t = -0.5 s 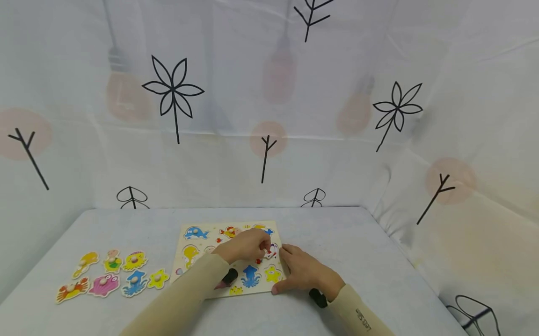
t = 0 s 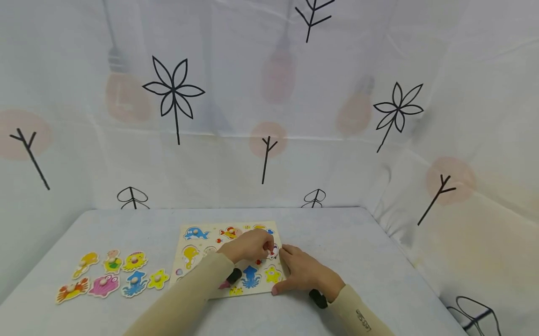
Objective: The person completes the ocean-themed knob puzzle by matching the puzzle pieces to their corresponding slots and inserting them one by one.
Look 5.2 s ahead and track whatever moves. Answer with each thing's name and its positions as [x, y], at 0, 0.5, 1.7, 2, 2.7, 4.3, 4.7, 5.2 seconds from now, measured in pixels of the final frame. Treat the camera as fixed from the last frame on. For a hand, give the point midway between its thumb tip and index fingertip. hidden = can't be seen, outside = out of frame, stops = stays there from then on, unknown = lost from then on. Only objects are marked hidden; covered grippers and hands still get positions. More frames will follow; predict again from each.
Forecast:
left hand: [277, 255] [278, 255] [277, 254] [271, 260] [228, 272] [149, 258] [143, 261] [144, 262]

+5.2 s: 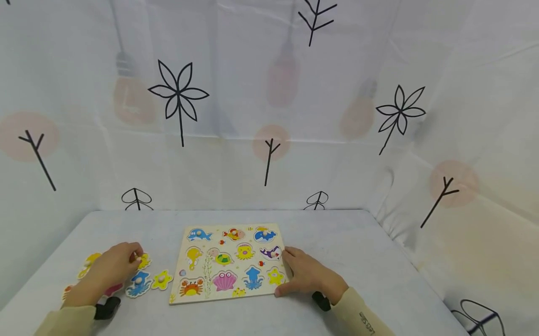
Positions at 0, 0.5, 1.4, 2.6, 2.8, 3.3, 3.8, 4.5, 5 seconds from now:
yellow octopus puzzle piece: [141, 260] [142, 260] [152, 255] [223, 256] [233, 255] [246, 252] stops
left hand: [147, 263] [148, 262] [159, 258] [230, 257] [239, 257] [251, 252] [254, 251] [252, 253] [229, 261]

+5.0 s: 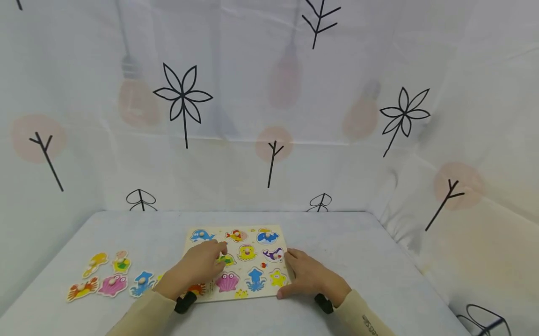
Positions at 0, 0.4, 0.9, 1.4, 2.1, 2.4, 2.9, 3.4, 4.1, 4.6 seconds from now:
green turtle puzzle piece: [121, 262] [121, 262] hidden hidden [123, 262] [125, 261] [149, 260] [180, 258] [216, 260] [226, 258]
left hand: [232, 262] [207, 263] [159, 260] [134, 263] [130, 263] [132, 262] [154, 262] [186, 261] [224, 261] [232, 260]

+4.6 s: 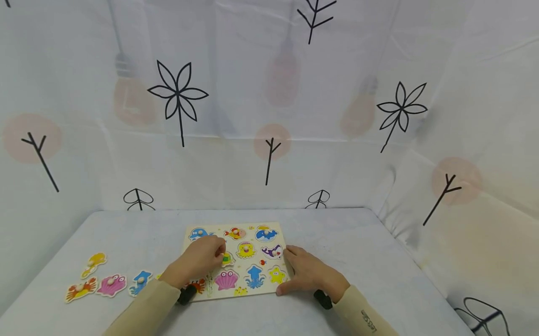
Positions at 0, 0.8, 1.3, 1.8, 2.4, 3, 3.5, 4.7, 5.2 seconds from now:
yellow-orange seahorse puzzle piece: [93, 264] [93, 264] [93, 264] [93, 264] [93, 264] [93, 264] [93, 264] [96, 261] [113, 253]
left hand: [231, 259] [231, 258] [231, 258] [221, 255] [175, 254] [125, 256] [106, 263] [101, 263] [119, 258]

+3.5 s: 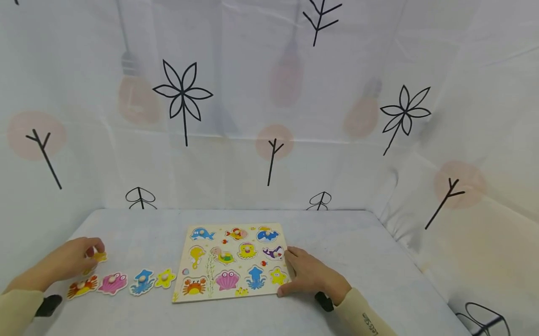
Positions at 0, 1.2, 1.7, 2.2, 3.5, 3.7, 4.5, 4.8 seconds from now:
yellow-orange seahorse puzzle piece: [98, 260] [98, 259] [115, 251] [154, 250] [198, 255] stops
left hand: [107, 261] [102, 261] [121, 256] [160, 255] [202, 258] stops

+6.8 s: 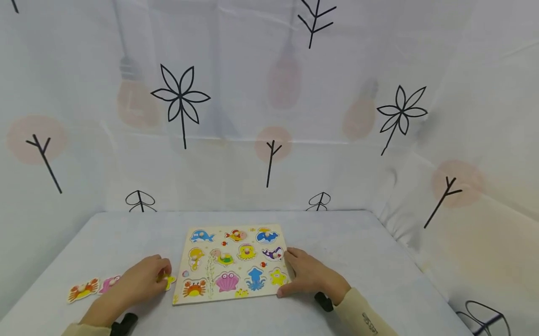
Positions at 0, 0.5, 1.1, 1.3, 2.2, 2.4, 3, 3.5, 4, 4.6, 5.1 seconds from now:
yellow starfish puzzle piece: [168, 281] [168, 282] [168, 280] [173, 279] [238, 276] [255, 275] [279, 277] stops
left hand: [175, 282] [173, 283] [174, 281] [179, 280] [244, 275] [260, 274] [284, 277] [286, 277] [286, 278] [266, 276] [231, 274]

